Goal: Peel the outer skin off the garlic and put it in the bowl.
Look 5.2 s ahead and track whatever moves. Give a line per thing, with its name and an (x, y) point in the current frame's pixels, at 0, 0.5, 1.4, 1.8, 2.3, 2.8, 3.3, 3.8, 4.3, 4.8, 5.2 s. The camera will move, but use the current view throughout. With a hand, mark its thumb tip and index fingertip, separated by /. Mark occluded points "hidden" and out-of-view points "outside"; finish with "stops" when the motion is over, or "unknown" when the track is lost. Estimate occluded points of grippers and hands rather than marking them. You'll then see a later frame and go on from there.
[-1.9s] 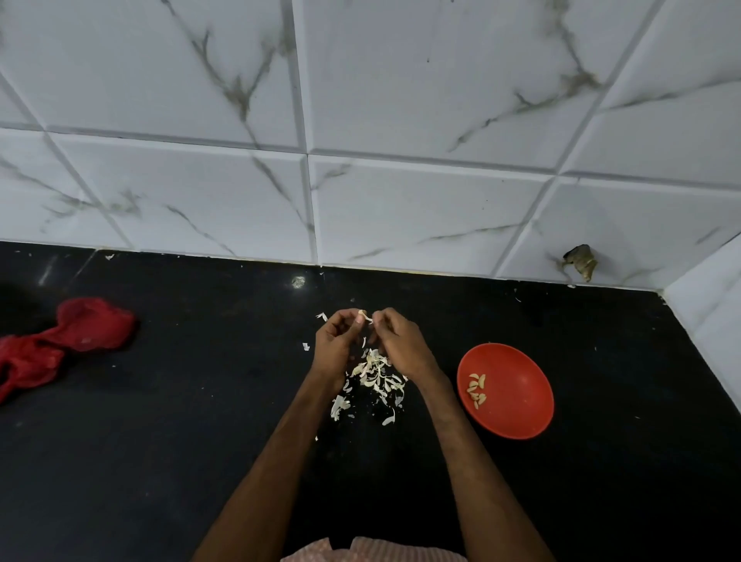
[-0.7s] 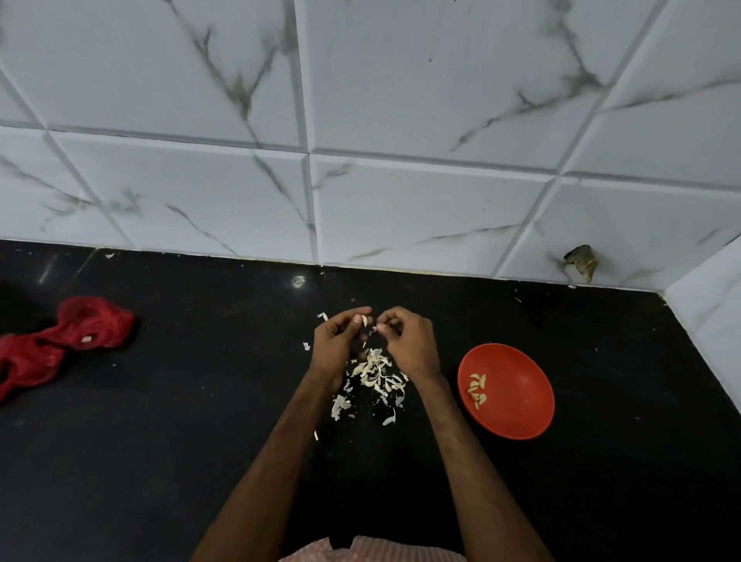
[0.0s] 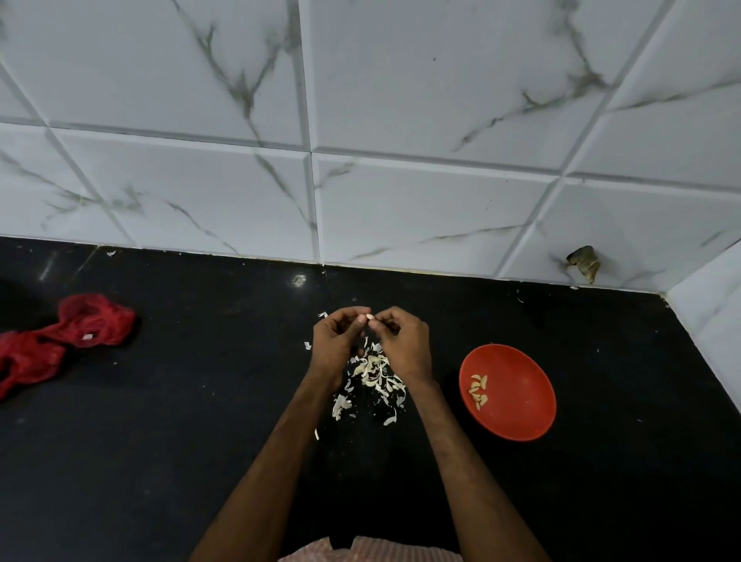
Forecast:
left hand: (363, 321)/(369, 314) (366, 323)/(367, 317) (370, 329)/(367, 332) (363, 315)/(363, 317) (367, 319)/(372, 316) (376, 322)/(377, 318) (373, 317)/(371, 314) (368, 313)/(366, 309) (372, 314)/(376, 315) (369, 319)/(371, 314) (364, 322)/(367, 314)
right hand: (371, 324)/(372, 322) (373, 325)/(372, 321) (377, 328)/(376, 322) (379, 314)/(375, 313) (380, 316)/(378, 317) (388, 315)/(390, 318) (381, 312)/(379, 313) (384, 314)/(381, 306) (389, 314)/(385, 313) (388, 316)/(383, 316) (389, 325)/(381, 320)

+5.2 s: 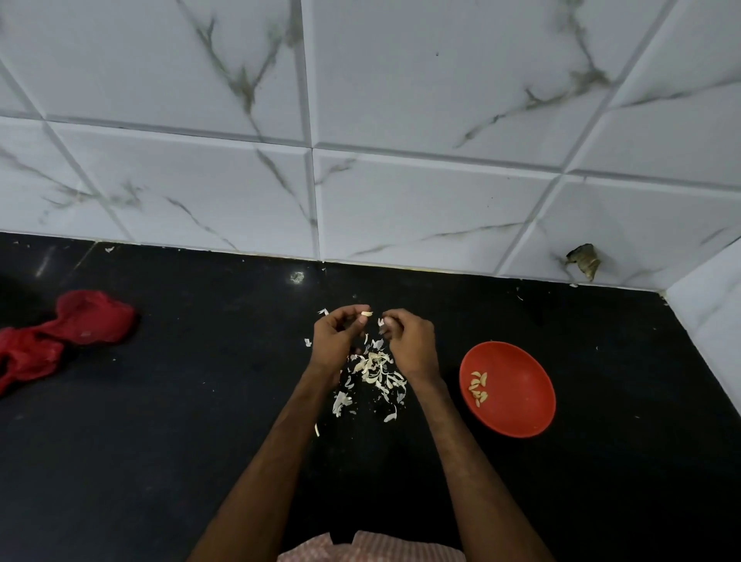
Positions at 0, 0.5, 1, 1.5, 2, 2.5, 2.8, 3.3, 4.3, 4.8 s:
left hand: (365, 319)/(368, 311) (372, 322)/(377, 315) (366, 318)/(368, 311) (371, 323)/(372, 314) (367, 325)/(369, 318) (375, 324)/(375, 324) (374, 324)/(376, 324) (373, 323)/(377, 316) (372, 322)/(377, 318) (373, 325)/(380, 324)
right hand: (390, 323)/(382, 317) (383, 319)/(381, 318) (386, 313)/(381, 315) (376, 322)/(371, 312) (373, 323)/(370, 317) (383, 323)/(380, 321) (383, 319)/(380, 319) (377, 325)/(382, 307) (376, 322)/(380, 297) (370, 326)/(386, 300)

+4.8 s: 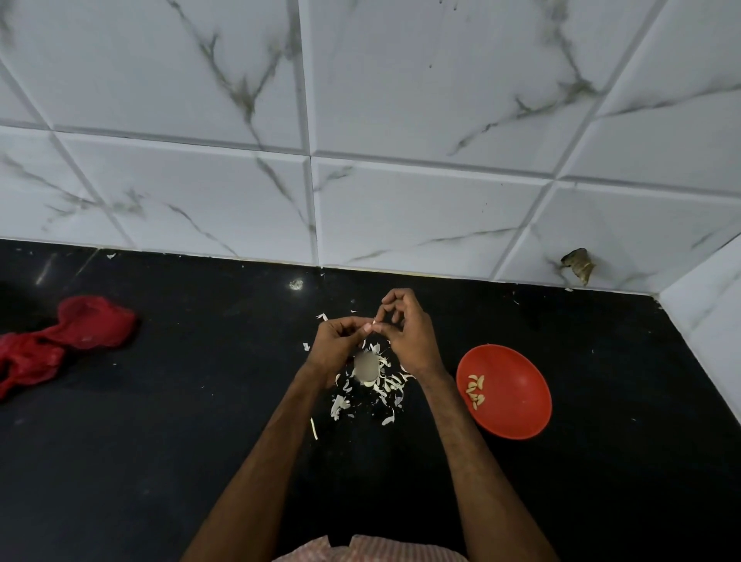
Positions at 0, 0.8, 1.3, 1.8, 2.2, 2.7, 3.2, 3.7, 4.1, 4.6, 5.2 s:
left hand: (370, 327)/(377, 326) (373, 326)/(377, 324) (379, 327)/(382, 328) (367, 318)/(372, 315) (373, 317)/(374, 319) (376, 318)/(377, 321) (373, 321)/(373, 316) (373, 324)/(375, 322) (372, 327)/(372, 317) (353, 340)/(351, 339) (371, 355)/(370, 351)
right hand: (367, 329)/(382, 303) (380, 324)/(383, 300) (387, 328)/(382, 309) (386, 323)/(381, 318) (375, 321)/(375, 323) (374, 320)/(380, 326) (377, 327)/(385, 330) (376, 328)/(383, 329) (374, 325)/(383, 329) (384, 351)/(385, 349) (404, 365)/(395, 352)

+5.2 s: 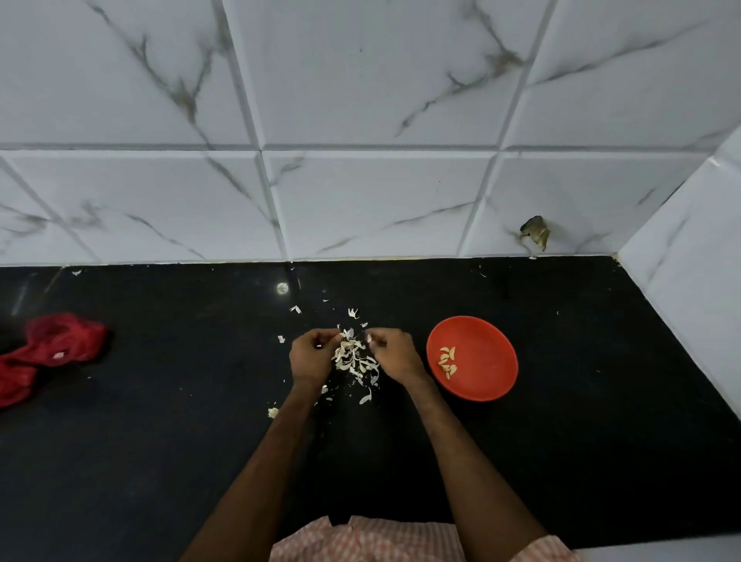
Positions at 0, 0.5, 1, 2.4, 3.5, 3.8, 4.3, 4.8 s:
left hand: (341, 338)/(340, 335) (355, 334)/(353, 328) (416, 339)/(425, 327) (313, 370)/(319, 365) (345, 355)/(348, 366) (348, 352)/(344, 370) (352, 349)/(344, 369) (345, 339)/(341, 359)
right hand: (375, 344)/(366, 333) (375, 351)/(366, 341) (445, 323)/(419, 325) (363, 374)/(352, 368) (352, 359)/(349, 353) (354, 361)/(348, 360) (359, 360)/(351, 360) (357, 348)/(350, 347)

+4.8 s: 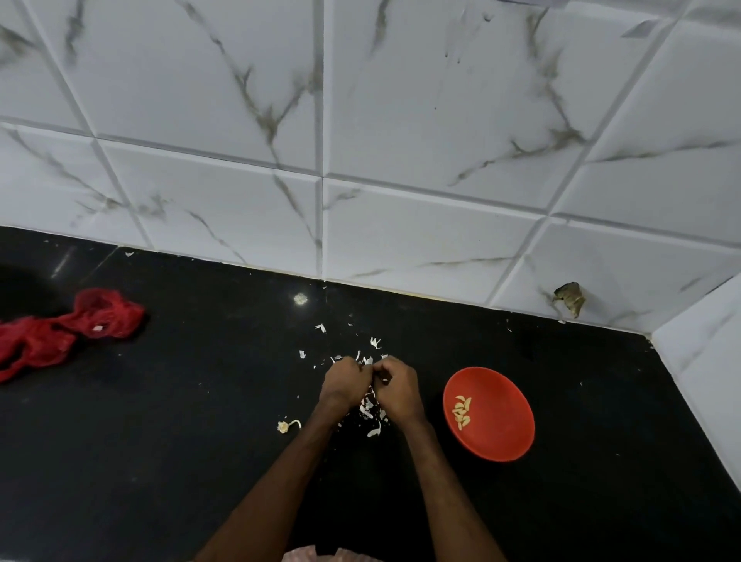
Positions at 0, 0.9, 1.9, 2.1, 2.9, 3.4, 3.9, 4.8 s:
left hand: (366, 368)/(359, 387) (374, 362)/(364, 379) (357, 350)/(352, 364) (354, 351)/(351, 374) (364, 353)/(361, 358) (373, 357)/(374, 369) (371, 349)/(372, 356) (366, 341)/(368, 366)
right hand: (376, 379)/(370, 377) (377, 367)/(374, 359) (371, 354)/(366, 351) (373, 349)/(368, 346) (387, 354)/(379, 343) (379, 354)/(378, 352) (383, 349)/(382, 350) (375, 346)/(377, 354)

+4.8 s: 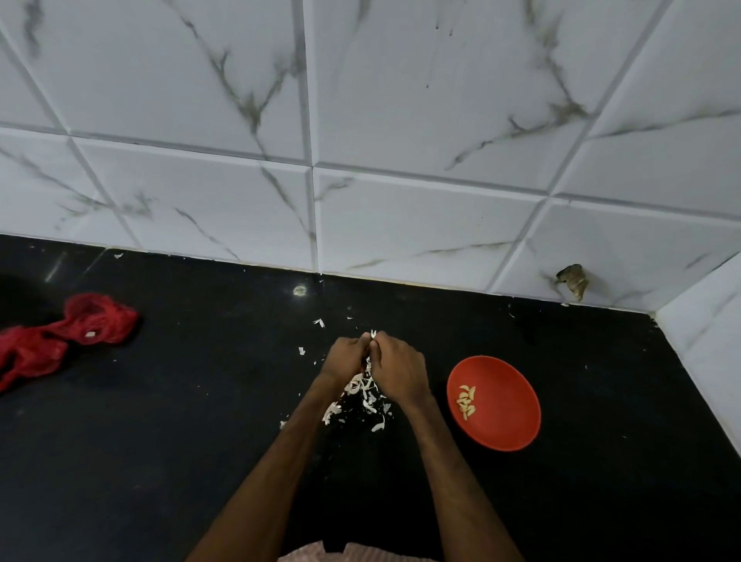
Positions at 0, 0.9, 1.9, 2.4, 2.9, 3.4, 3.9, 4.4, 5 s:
left hand: (365, 335)/(368, 361) (370, 327)/(379, 345) (367, 327)/(374, 336) (368, 328)/(371, 341) (366, 321)/(371, 335) (374, 323)/(373, 335) (370, 322)/(375, 328) stops
right hand: (374, 340)/(377, 349) (379, 328)/(375, 342) (379, 325)/(379, 342) (378, 328)/(380, 340) (372, 330)/(373, 326) (379, 334)/(379, 331) (380, 321)/(379, 323) stops

